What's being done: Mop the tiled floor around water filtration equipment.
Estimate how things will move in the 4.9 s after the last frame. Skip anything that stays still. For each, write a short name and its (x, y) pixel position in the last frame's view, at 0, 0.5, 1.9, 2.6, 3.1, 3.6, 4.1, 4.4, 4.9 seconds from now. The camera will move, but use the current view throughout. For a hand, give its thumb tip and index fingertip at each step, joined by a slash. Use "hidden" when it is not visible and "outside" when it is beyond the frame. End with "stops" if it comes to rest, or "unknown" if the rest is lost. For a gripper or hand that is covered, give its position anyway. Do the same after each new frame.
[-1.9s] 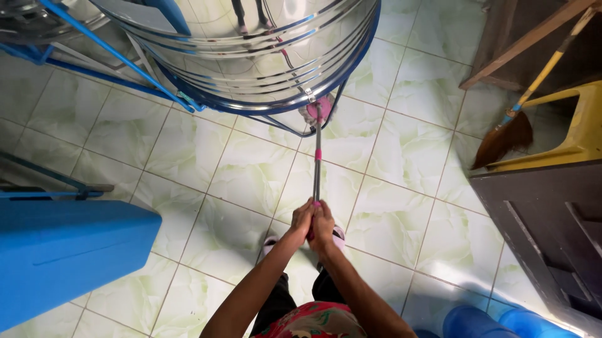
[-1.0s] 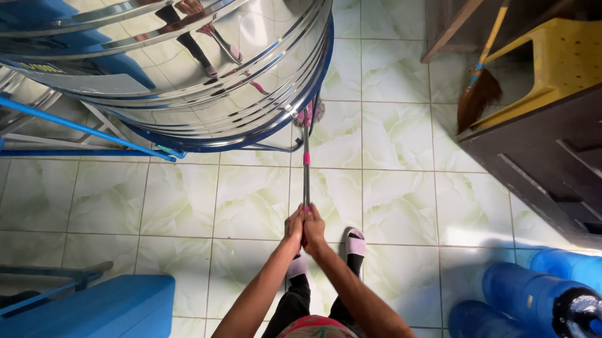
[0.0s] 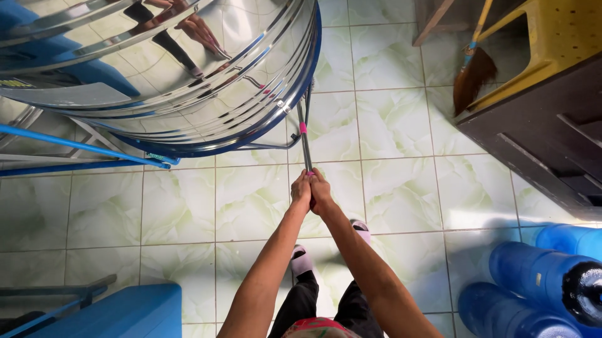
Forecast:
pink and grey spin mop: (303, 129) (305, 173) (425, 263) (414, 157) (411, 117) (409, 200) (395, 201) (378, 141) (393, 135)
left hand: (307, 174)/(305, 170) (312, 230)/(311, 221) (433, 312)/(430, 301) (420, 208)/(413, 202) (411, 160)/(412, 154) (425, 252)/(432, 256) (419, 251)/(428, 252) (398, 188)/(394, 182) (412, 196)/(404, 193)
right hand: (312, 175)/(312, 167) (320, 231)/(319, 220) (457, 330)/(447, 312) (424, 207)/(420, 199) (419, 159)/(416, 153) (443, 258)/(436, 245) (433, 257)/(425, 246) (409, 189)/(403, 182) (423, 199)/(416, 192)

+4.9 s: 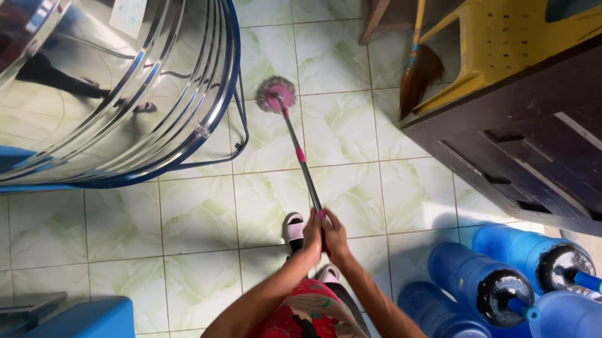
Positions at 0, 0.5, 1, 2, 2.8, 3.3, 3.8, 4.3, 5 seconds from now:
pink and grey spin mop: (300, 155) (307, 110) (328, 150) (360, 154) (359, 195) (356, 228) (377, 247) (381, 271) (406, 271)
left hand: (317, 215)/(315, 209) (318, 159)/(318, 154) (331, 214)/(329, 207) (348, 201)/(348, 205) (337, 241)/(337, 233) (331, 281)/(332, 271) (345, 284)/(346, 278) (339, 307)/(340, 296) (359, 299)/(360, 289)
right hand: (324, 218)/(322, 210) (324, 162)/(321, 156) (338, 215)/(338, 207) (353, 210)/(354, 201) (341, 248)/(345, 239) (334, 289)/(337, 277) (350, 293)/(354, 283) (339, 321)/(344, 312) (361, 306)/(366, 298)

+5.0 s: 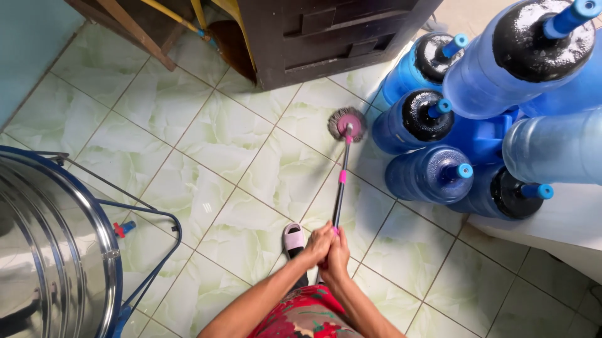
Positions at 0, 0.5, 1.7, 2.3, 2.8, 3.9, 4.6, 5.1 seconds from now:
pink and grey spin mop: (342, 177) (356, 110) (356, 119) (351, 210) (351, 185) (355, 217) (330, 246) (375, 218)
left hand: (331, 230)/(331, 222) (346, 151)/(344, 149) (342, 164)/(340, 161) (344, 275)/(337, 257) (336, 234)/(334, 232) (330, 271)/(330, 255) (284, 291)/(290, 278) (331, 248)/(334, 237)
right hand: (334, 233)/(337, 224) (349, 154)/(352, 148) (345, 167)/(348, 160) (348, 280)/(351, 267) (342, 242)/(344, 232) (334, 281)/(338, 270) (286, 304)/(293, 293) (333, 256)/(338, 249)

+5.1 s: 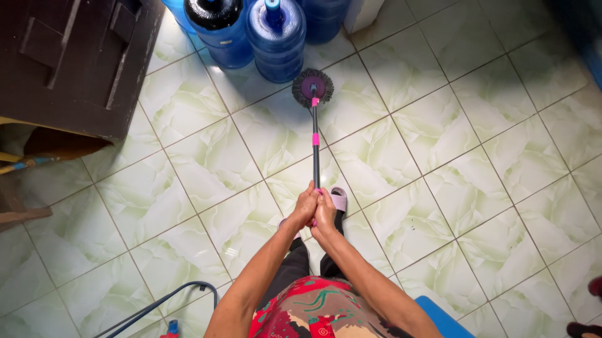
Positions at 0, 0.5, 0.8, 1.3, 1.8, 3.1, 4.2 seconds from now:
pink and grey spin mop: (316, 140) (333, 134) (355, 110) (358, 86) (339, 114) (369, 84) (342, 80)
left hand: (315, 192)/(310, 183) (327, 186)/(324, 177) (348, 161)/(344, 153) (345, 134)/(344, 129) (314, 160)/(312, 154) (354, 136)/(352, 127) (333, 134)/(330, 125)
right hand: (321, 196)/(320, 187) (332, 191)/(331, 184) (355, 167)/(351, 161) (364, 139)/(357, 140) (318, 150)/(327, 144) (353, 127)/(361, 118) (332, 121)/(335, 116)

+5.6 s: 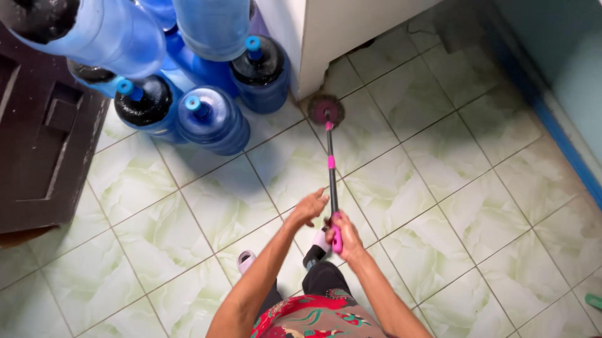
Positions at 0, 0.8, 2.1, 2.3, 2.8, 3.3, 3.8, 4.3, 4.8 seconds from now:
pink and grey spin mop: (331, 162) (343, 123) (423, 33) (422, 54) (397, 130) (391, 158) (437, 100) (434, 151) (462, 111)
left hand: (328, 193)/(324, 189) (349, 166)/(343, 159) (422, 73)/(408, 73) (416, 101)/(405, 103) (377, 185)/(377, 179) (379, 212)/(373, 198) (435, 137)/(432, 125) (422, 200)/(422, 193) (453, 145)/(455, 137)
right hand: (334, 216)/(334, 212) (355, 168)/(354, 163) (420, 76)/(420, 73) (416, 101)/(409, 105) (386, 165)/(382, 167) (374, 190)/(375, 192) (427, 128)/(433, 122) (417, 181)/(424, 176) (444, 136)/(448, 134)

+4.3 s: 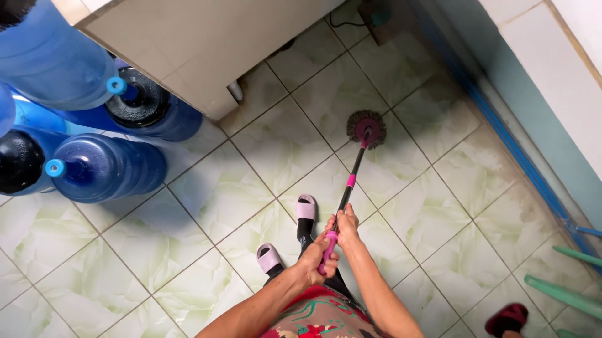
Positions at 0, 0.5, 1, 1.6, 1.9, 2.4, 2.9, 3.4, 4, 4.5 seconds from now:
pink and grey spin mop: (352, 180) (381, 138) (327, 190) (286, 165) (263, 215) (259, 184) (274, 220) (287, 269) (258, 239) (282, 233)
left hand: (328, 239)/(332, 230) (366, 178)/(370, 168) (303, 260)/(309, 251) (282, 222)/(285, 210) (275, 287)/(283, 282) (274, 244)/(281, 242) (311, 271)/(321, 275) (339, 311)/(351, 314) (309, 274)/(322, 275) (318, 259)/(322, 255)
right hand: (340, 209)/(351, 203) (369, 161)/(373, 159) (316, 224)/(323, 210) (293, 198)/(294, 187) (277, 258)/(285, 234) (275, 219)/(278, 198) (300, 250)/(295, 240) (323, 297)/(312, 274) (294, 262)/(283, 247) (320, 257)/(308, 237)

